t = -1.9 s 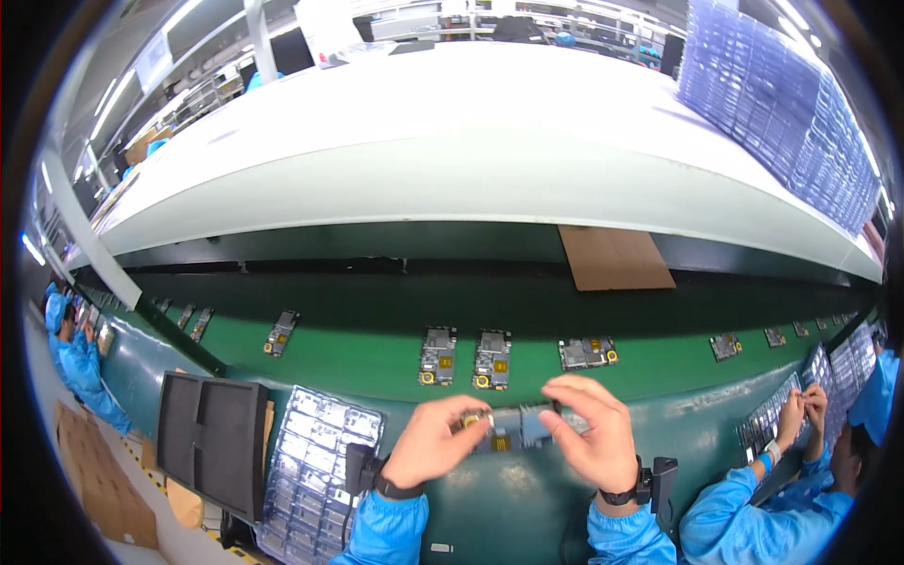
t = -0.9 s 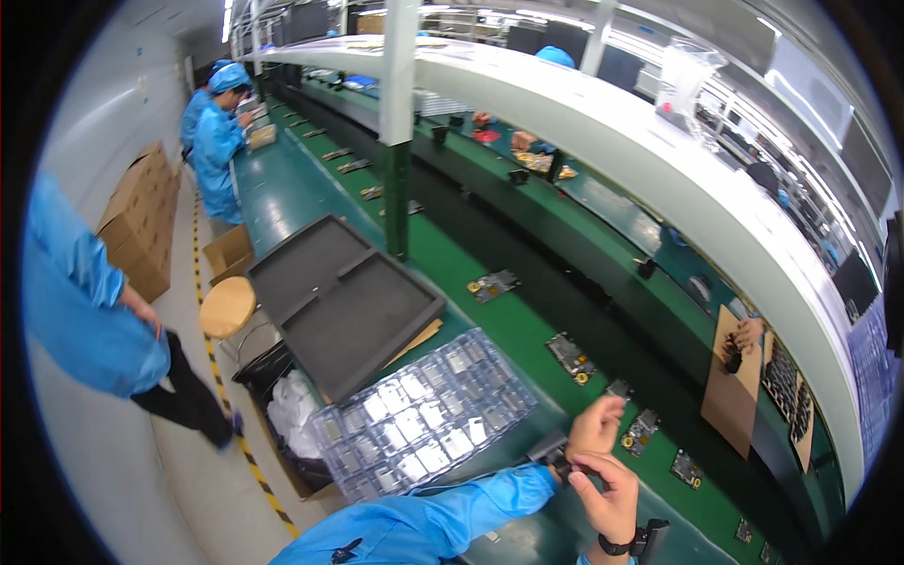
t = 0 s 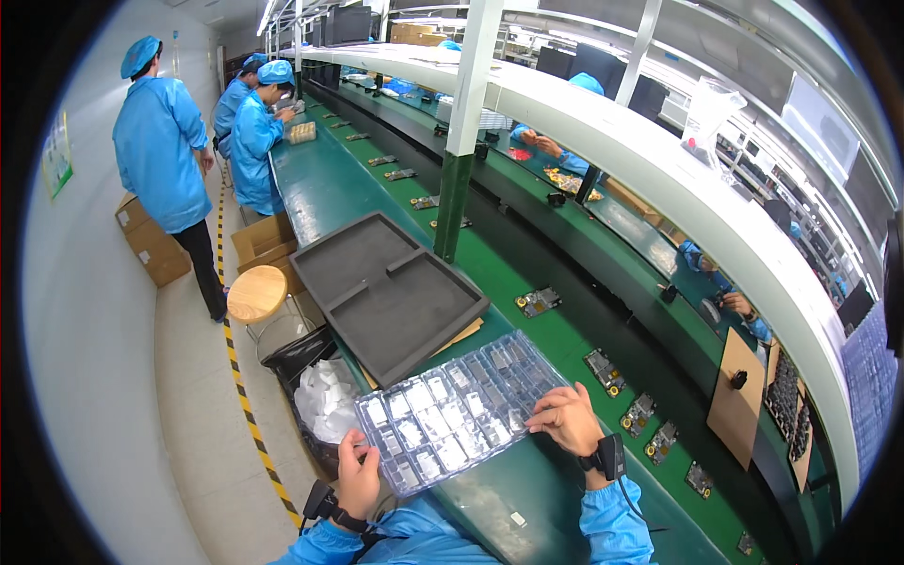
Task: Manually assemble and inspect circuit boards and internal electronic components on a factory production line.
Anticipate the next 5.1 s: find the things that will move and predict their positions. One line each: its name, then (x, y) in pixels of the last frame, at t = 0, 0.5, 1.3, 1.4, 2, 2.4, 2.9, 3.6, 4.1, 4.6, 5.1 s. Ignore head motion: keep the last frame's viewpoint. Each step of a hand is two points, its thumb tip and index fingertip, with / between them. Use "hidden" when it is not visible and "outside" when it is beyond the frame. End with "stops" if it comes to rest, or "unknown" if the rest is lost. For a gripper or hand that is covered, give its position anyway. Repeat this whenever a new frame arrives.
empty clear plastic tray: (460, 411) (465, 407) (580, 453) (587, 456) (646, 499) (624, 430) (763, 484) hidden hidden hidden hidden
small metal shield cover: hidden hidden hidden hidden (548, 482) hidden hidden hidden hidden hidden (598, 493)
left hand: (373, 452)/(353, 429) (375, 449)/(363, 426) (470, 449)/(450, 414) (484, 451)/(466, 416) (548, 488)/(548, 465) (587, 472)/(598, 479) (595, 493)/(606, 497) (591, 483)/(599, 499) (586, 483)/(592, 492) (589, 485)/(597, 491) (607, 499)/(614, 484)
right hand: (533, 431)/(529, 425) (535, 418)/(532, 412) (649, 495)/(649, 489) (654, 499)/(655, 492) (617, 555)/(656, 539) outside/(619, 562) outside unknown

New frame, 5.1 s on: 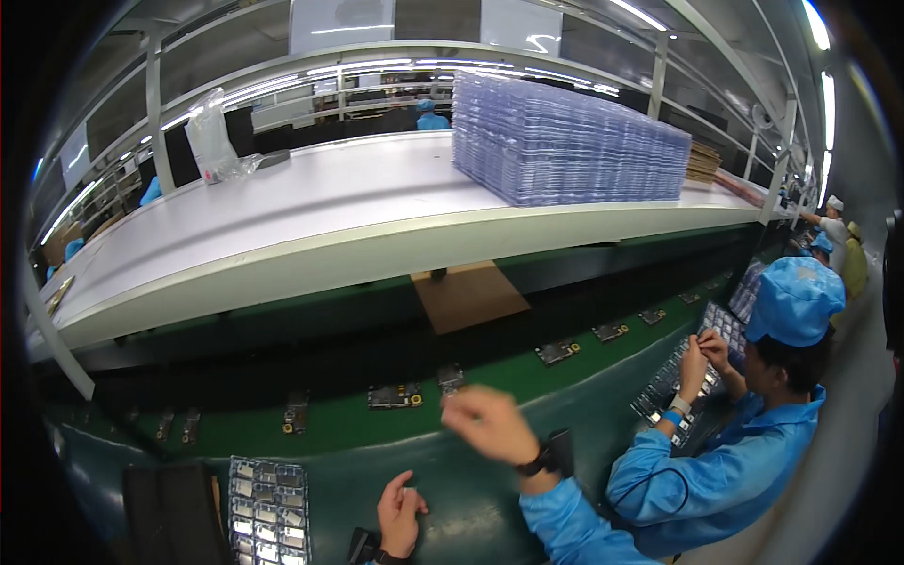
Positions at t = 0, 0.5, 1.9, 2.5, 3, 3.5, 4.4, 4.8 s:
circuit board with yellow ring: (451, 381) (451, 381) (454, 423) (473, 458) (486, 443) (493, 447) (479, 459) (478, 444)
small metal shield cover: (408, 493) (488, 442) (526, 417) (474, 449) (477, 450) (490, 433) (476, 438) (475, 439)
left hand: (417, 490)/(412, 472) (495, 461)/(479, 412) (425, 418)/(425, 398) (449, 461)/(446, 431) (458, 451)/(463, 425) (470, 447)/(477, 426) (461, 445)/(461, 443) (453, 445)/(458, 430)
right hand: (464, 409)/(462, 397) (494, 452)/(486, 434) (532, 427)/(533, 417) (489, 462)/(483, 455) (489, 461)/(488, 446) (493, 447)/(493, 422) (493, 445)/(487, 428) (492, 449)/(488, 438)

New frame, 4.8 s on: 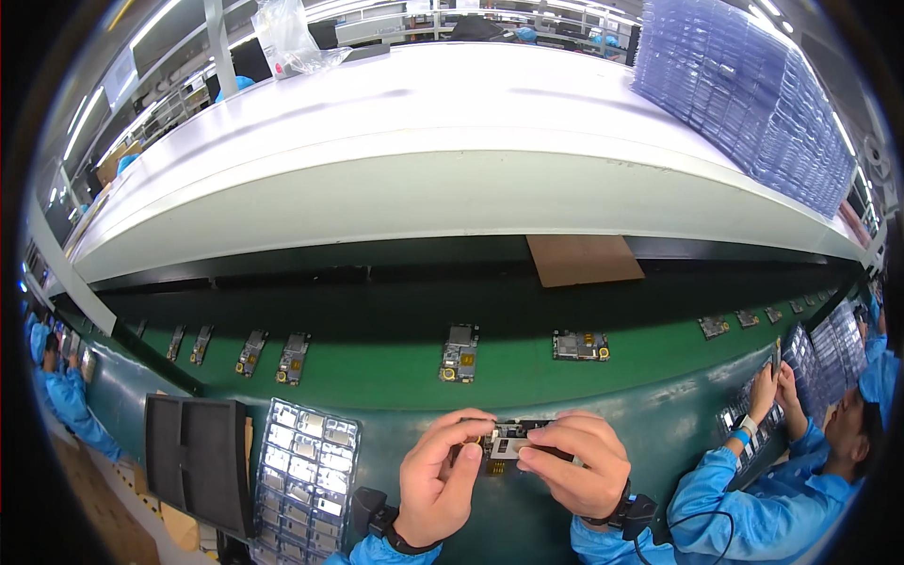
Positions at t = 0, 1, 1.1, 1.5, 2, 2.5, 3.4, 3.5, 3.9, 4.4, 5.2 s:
circuit board with yellow ring: (511, 446) (504, 458) (503, 459) (503, 460) (499, 460) (491, 464) (491, 437) (492, 431) (460, 438) (468, 342) (468, 342)
small metal shield cover: (508, 446) (508, 452) (507, 452) (507, 454) (504, 457) (497, 460) (489, 431) (492, 425) (462, 432) hidden hidden
circuit board with yellow ring: (292, 357) (292, 357) (292, 357) (292, 357) (292, 357) (292, 357) (292, 357) (292, 357) (292, 357) (292, 357) (413, 406)
right hand: (527, 461)/(526, 452) (528, 465)/(522, 457) (527, 466)/(521, 458) (524, 469)/(519, 459) (525, 470)/(518, 459) (518, 480)/(510, 466) (504, 438)/(509, 420) (498, 433)/(501, 413) (478, 435)/(480, 432) (452, 388)/(445, 389) (359, 459)/(359, 451)

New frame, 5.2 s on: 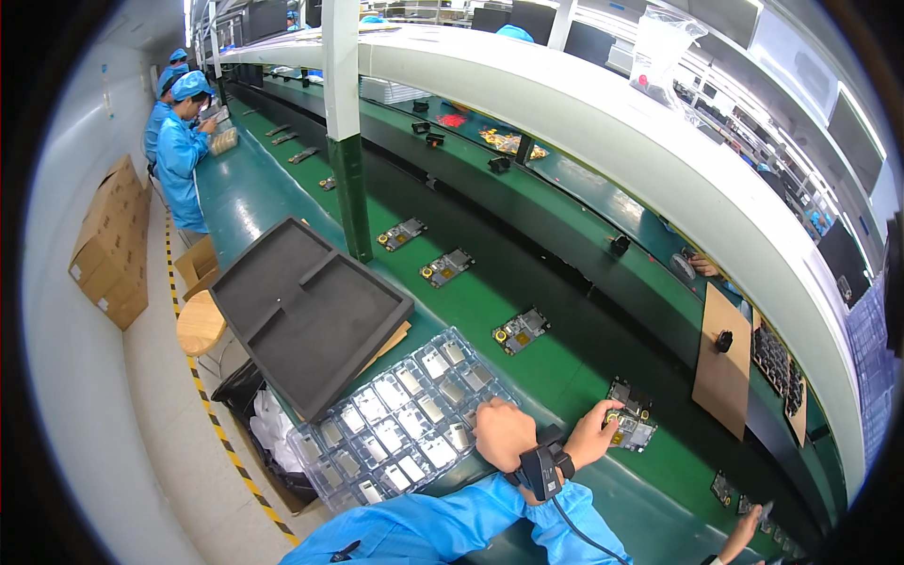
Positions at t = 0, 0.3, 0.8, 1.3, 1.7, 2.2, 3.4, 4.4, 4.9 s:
circuit board with yellow ring: (630, 431) (627, 425) (629, 430) (681, 464) (705, 477) (697, 475) (693, 478) (681, 480) (677, 479)
small metal shield cover: hidden hidden hidden (652, 452) (657, 482) (651, 481) (644, 484) (634, 485) (630, 483)
left hand: (616, 422)/(620, 404) (610, 417)/(614, 400) (602, 415)/(610, 399) (638, 442)/(637, 443) (639, 470)/(650, 458) (635, 475)/(655, 448) (632, 479)/(650, 453) (632, 476)/(634, 462) (627, 473)/(627, 461)
right hand: (483, 429)/(487, 423) (475, 421)/(485, 413) (476, 418)/(470, 406) (655, 461)/(661, 454) (652, 497)/(670, 488) (641, 498)/(662, 489) (637, 499)/(657, 489) (629, 499)/(643, 489) (624, 498)/(641, 487)

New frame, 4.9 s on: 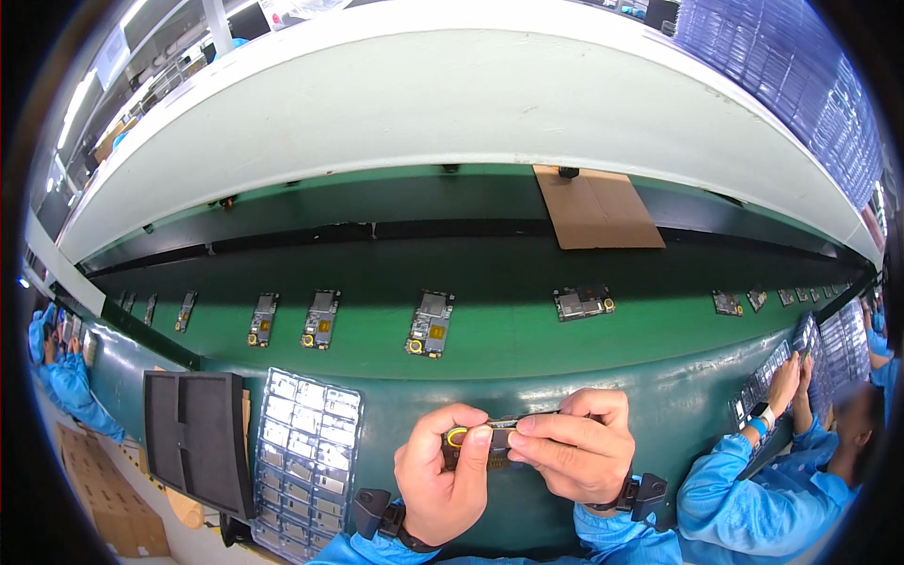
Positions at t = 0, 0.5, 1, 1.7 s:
circuit board with yellow ring: (494, 441) (494, 440) (513, 436) (502, 382)
small metal shield cover: (501, 436) (498, 435) (511, 438) (502, 379)
left hand: (484, 428)/(473, 413) (482, 428)/(471, 413) (496, 434)/(486, 425) (484, 385)/(475, 364)
right hand: (518, 451)/(515, 436) (515, 445)/(510, 434) (522, 435)/(537, 412) (513, 397)/(527, 351)

